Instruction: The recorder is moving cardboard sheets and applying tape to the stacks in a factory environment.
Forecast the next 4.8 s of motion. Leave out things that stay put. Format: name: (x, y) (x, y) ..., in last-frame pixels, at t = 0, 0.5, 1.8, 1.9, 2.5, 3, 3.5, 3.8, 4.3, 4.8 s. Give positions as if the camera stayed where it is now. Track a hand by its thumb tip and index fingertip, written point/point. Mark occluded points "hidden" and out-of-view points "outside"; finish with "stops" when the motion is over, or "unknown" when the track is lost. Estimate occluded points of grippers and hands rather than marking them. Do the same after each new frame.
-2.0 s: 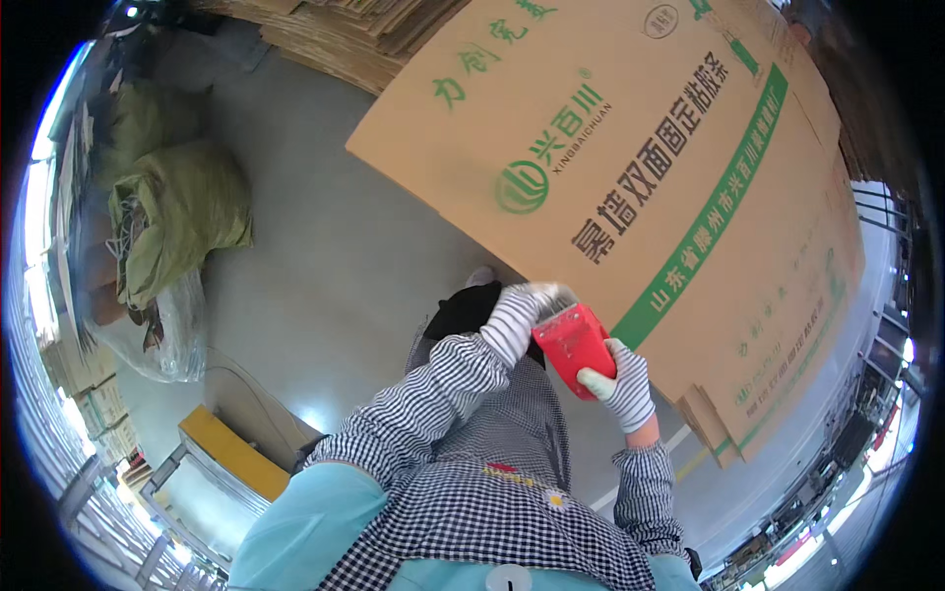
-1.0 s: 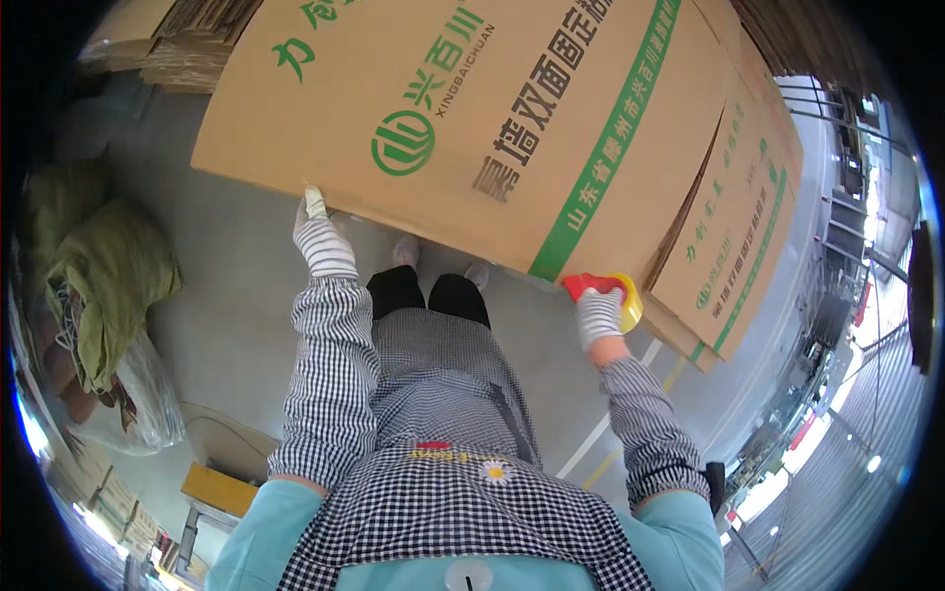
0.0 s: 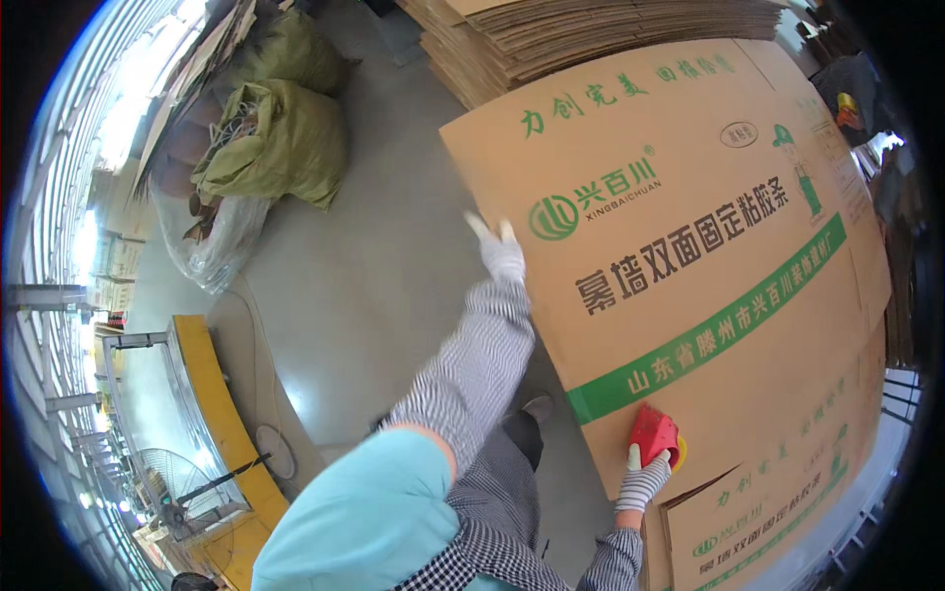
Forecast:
red tape dispenser: (656, 437) (662, 434) (501, 563) (502, 564) outside outside outside (527, 582) outside outside
flattened printed cardboard box: (687, 244) (683, 240) (735, 257) (719, 221) (709, 408) (640, 465) (632, 434) (625, 441) (640, 430) (746, 338)
left hand: (508, 221)/(474, 216) (522, 248)/(537, 256) (545, 255)/(568, 269) (525, 212)/(542, 221) (431, 417)/(450, 410) (377, 462)/(400, 466) (387, 452)/(401, 463) (375, 455)/(402, 463) (368, 444)/(392, 453) (511, 372)/(523, 358)
right hand: (633, 447)/(658, 452) (644, 443)/(677, 445) (509, 580)/(509, 559) (509, 582)/(509, 561) outside outside outside (506, 582)/(526, 588) outside outside

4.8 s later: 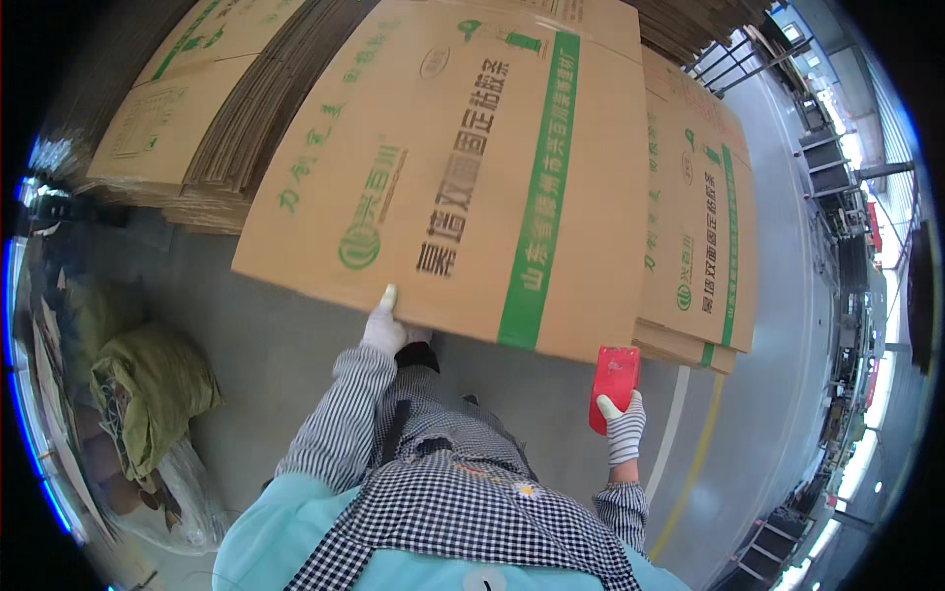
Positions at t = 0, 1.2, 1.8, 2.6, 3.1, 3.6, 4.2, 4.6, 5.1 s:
red tape dispenser: (614, 387) (622, 364) (653, 379) (551, 214) (488, 104) (501, 111) (578, 138) (564, 133) (528, 124)
flattened printed cardboard box: (480, 140) (591, 208) (417, 258) (289, 211) stops
flattened printed cardboard box: hidden (529, 42) (462, 119) stops
left hand: (394, 294)/(396, 286) (481, 183)/(502, 94) (468, 290)/(466, 263) (340, 258)/(330, 243) (417, 91)/(481, 101) (381, 84)/(368, 82) (391, 92)/(396, 98) (334, 108)/(341, 111) (494, 98)/(518, 110)
right hand: (600, 398)/(619, 387) (618, 362)/(621, 359) (655, 378)/(654, 374) (566, 199)/(555, 210) (496, 104)/(494, 110) (496, 104)/(512, 112) (564, 130)/(575, 135) (562, 132)/(571, 128) (538, 125)/(542, 133)

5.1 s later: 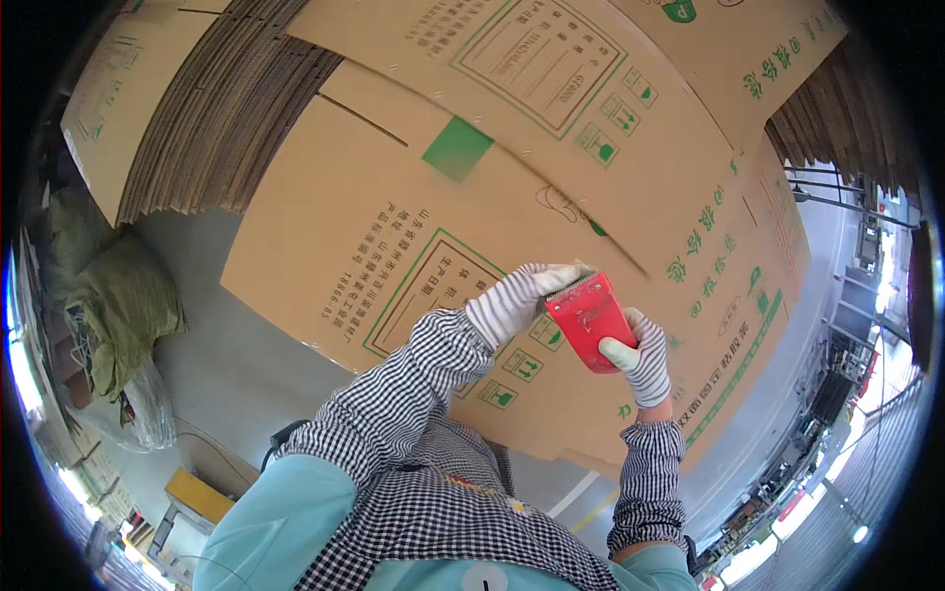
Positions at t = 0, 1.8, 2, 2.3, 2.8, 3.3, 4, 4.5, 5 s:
red tape dispenser: (592, 321) (553, 493) (508, 520) (476, 519) hidden hidden (454, 501) (436, 496) (462, 518)
flattened printed cardboard box: (605, 74) (576, 144) (557, 249) (496, 237) (475, 197) hidden outside hidden hidden
flattened printed cardboard box: (746, 325) (746, 325) (746, 325) (746, 325) (746, 325) (746, 325) (746, 325) (746, 325) (706, 381)
left hand: (570, 258)/(596, 278) (534, 152)/(530, 149) (440, 326)/(443, 302) (363, 362)/(367, 360) (438, 375)/(435, 353) (88, 245)/(99, 218) (125, 133)/(128, 145) (246, 202)/(255, 188) (560, 410)/(555, 400)
right hand: (602, 340)/(606, 320) (553, 487)/(568, 496) (510, 511)/(523, 519) (480, 516)/(484, 525) (492, 464)/(501, 464) (467, 418)/(481, 417) (454, 493)/(462, 503) (445, 491)/(440, 499) (472, 526)/(461, 518)

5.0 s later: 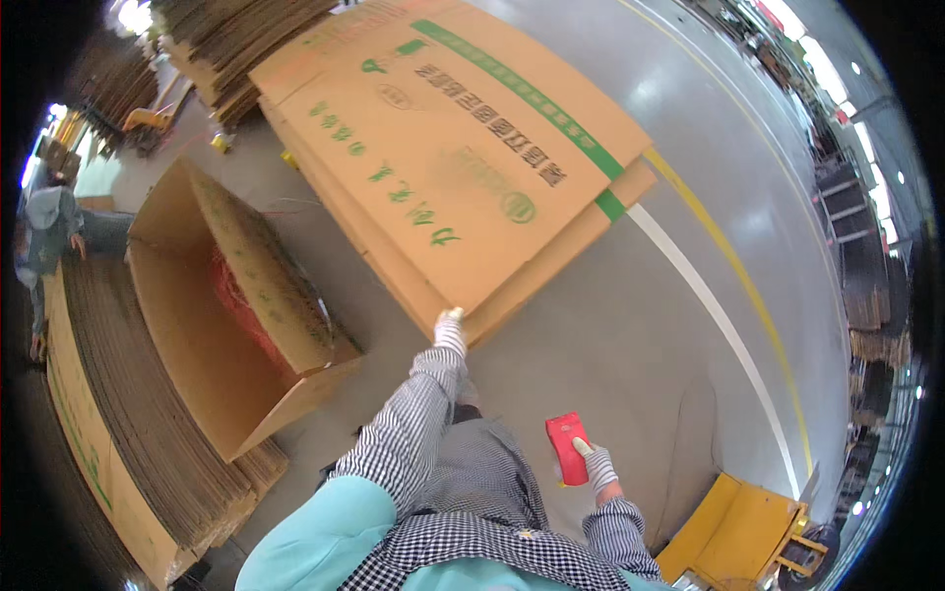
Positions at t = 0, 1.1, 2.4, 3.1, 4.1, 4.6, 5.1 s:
red tape dispenser: (569, 448) (603, 262) (534, 268) (449, 321) (523, 263) (554, 232) (591, 249)
flattened printed cardboard box: (458, 140) (469, 156) (349, 245) (380, 274) stops
flattened printed cardboard box: hidden hidden (376, 380) (367, 352) (422, 332) (426, 324) (426, 324)
left hand: (464, 312)/(465, 311) (446, 308)/(434, 303) (416, 328)/(425, 328) (409, 327)/(426, 305) (350, 397)/(361, 397) (347, 408)/(351, 404) (341, 374)/(342, 406)
right hand: (578, 443)/(575, 447) (611, 240)/(598, 236) (541, 256)/(535, 258) (479, 328)/(460, 306) (517, 271)/(528, 252) (561, 248)/(563, 231) (592, 258)/(601, 238)

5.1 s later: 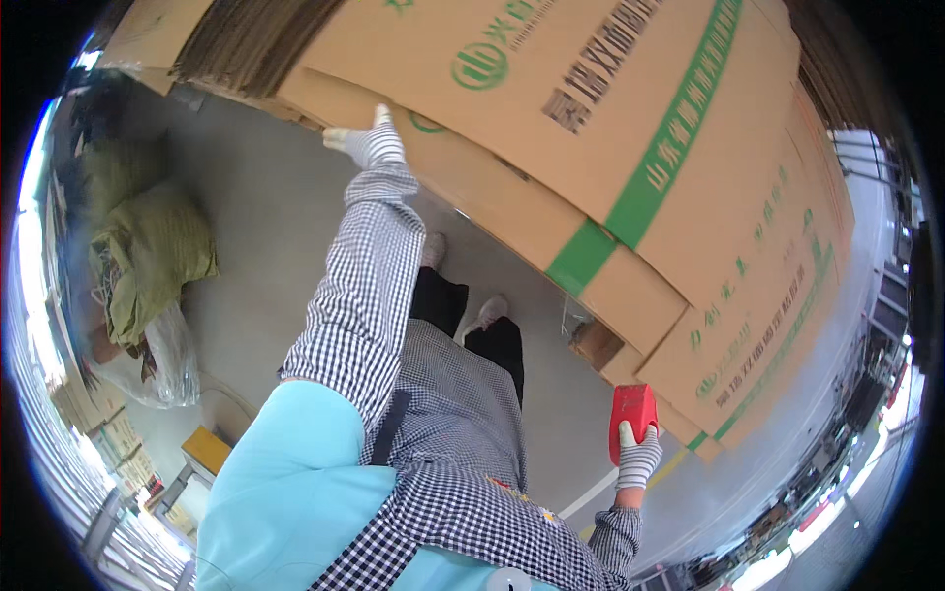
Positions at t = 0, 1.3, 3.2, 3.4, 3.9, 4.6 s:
red tape dispenser: (633, 420) (516, 370) (620, 359) (616, 351) (625, 360) (576, 443)
left hand: (387, 116)/(339, 133) (478, 319)/(521, 319) (400, 199)/(359, 186) (307, 165)/(294, 176) (542, 342)/(547, 335) (344, 238)/(371, 225)
right hand: (623, 425)/(646, 428) (522, 397)/(542, 372) (619, 367)/(630, 363) (615, 356)/(621, 351) (628, 361)/(629, 350) (587, 439)/(575, 418)

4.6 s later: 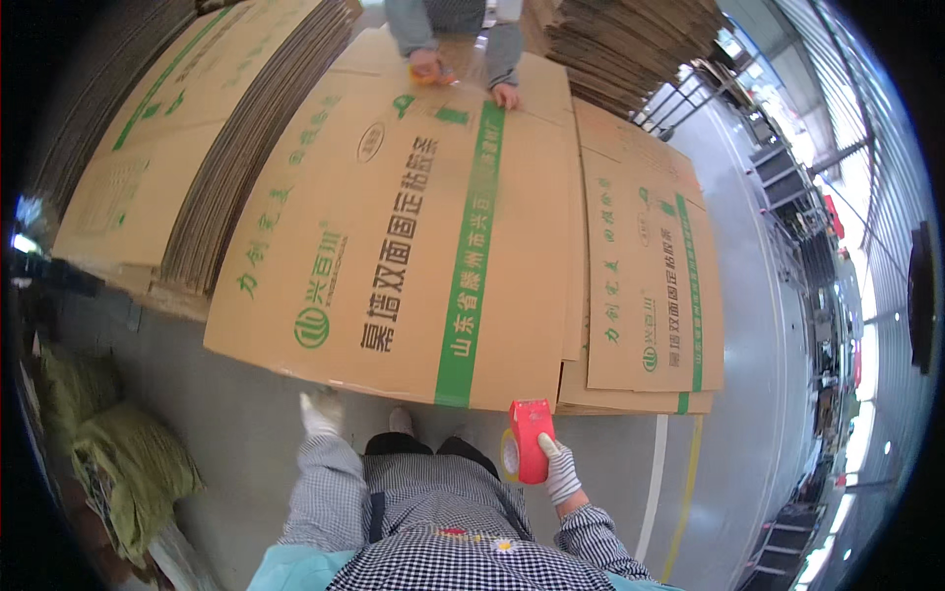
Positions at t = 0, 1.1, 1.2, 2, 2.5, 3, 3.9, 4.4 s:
red tape dispenser: (527, 440) (648, 513) (642, 513) (612, 504) (607, 503) (608, 478) (638, 438) (653, 448)
flattened printed cardboard box: (413, 229) (426, 311) (427, 316) (440, 320) (436, 335) (439, 217) (329, 87) (378, 398)
left hand: (276, 398)/(292, 382) (392, 530)/(408, 513) (397, 537)/(411, 519) (413, 545)/(410, 528) (416, 554)/(405, 536) (383, 395)/(388, 385) outside/(83, 491) (458, 409)/(466, 375)
right hand: (529, 429)/(515, 426) (653, 522)/(648, 507) (645, 520)/(641, 507) (611, 510)/(619, 489) (613, 504)/(608, 495) (610, 483)/(609, 474) (649, 440)/(641, 433) (671, 440)/(657, 434)

